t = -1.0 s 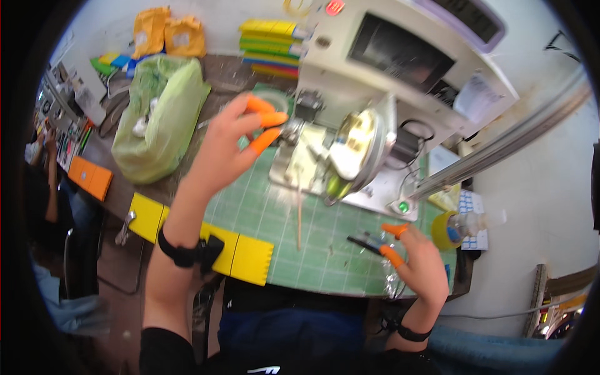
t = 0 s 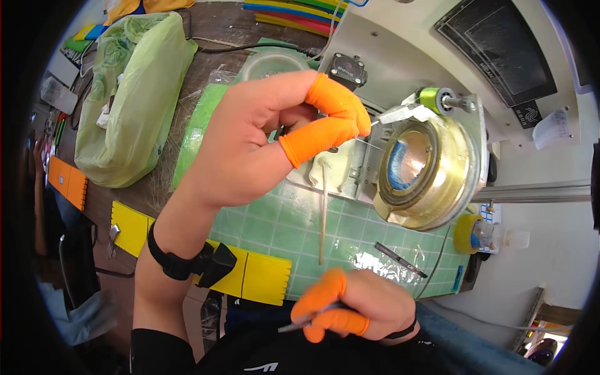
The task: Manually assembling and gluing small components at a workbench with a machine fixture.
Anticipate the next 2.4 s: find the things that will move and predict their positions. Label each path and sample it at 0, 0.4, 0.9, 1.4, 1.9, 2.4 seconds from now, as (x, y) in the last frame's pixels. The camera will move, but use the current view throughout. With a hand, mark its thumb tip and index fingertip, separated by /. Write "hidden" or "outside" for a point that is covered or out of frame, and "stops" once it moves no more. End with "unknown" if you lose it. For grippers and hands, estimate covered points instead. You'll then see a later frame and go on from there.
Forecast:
small metal snips: (307, 321) (357, 207) (349, 186) (349, 178) (375, 304) (387, 280)
left hand: (341, 138)/(345, 129) (329, 131)/(332, 119) (329, 135)/(334, 118) (328, 130)/(333, 117) (331, 92)/(339, 79) (194, 118)/(205, 106)
right hand: (319, 326)/(305, 311) (370, 186)/(303, 224) (370, 171)/(336, 188) (366, 174)/(330, 190) (393, 295)/(361, 313) (378, 286)/(368, 276)

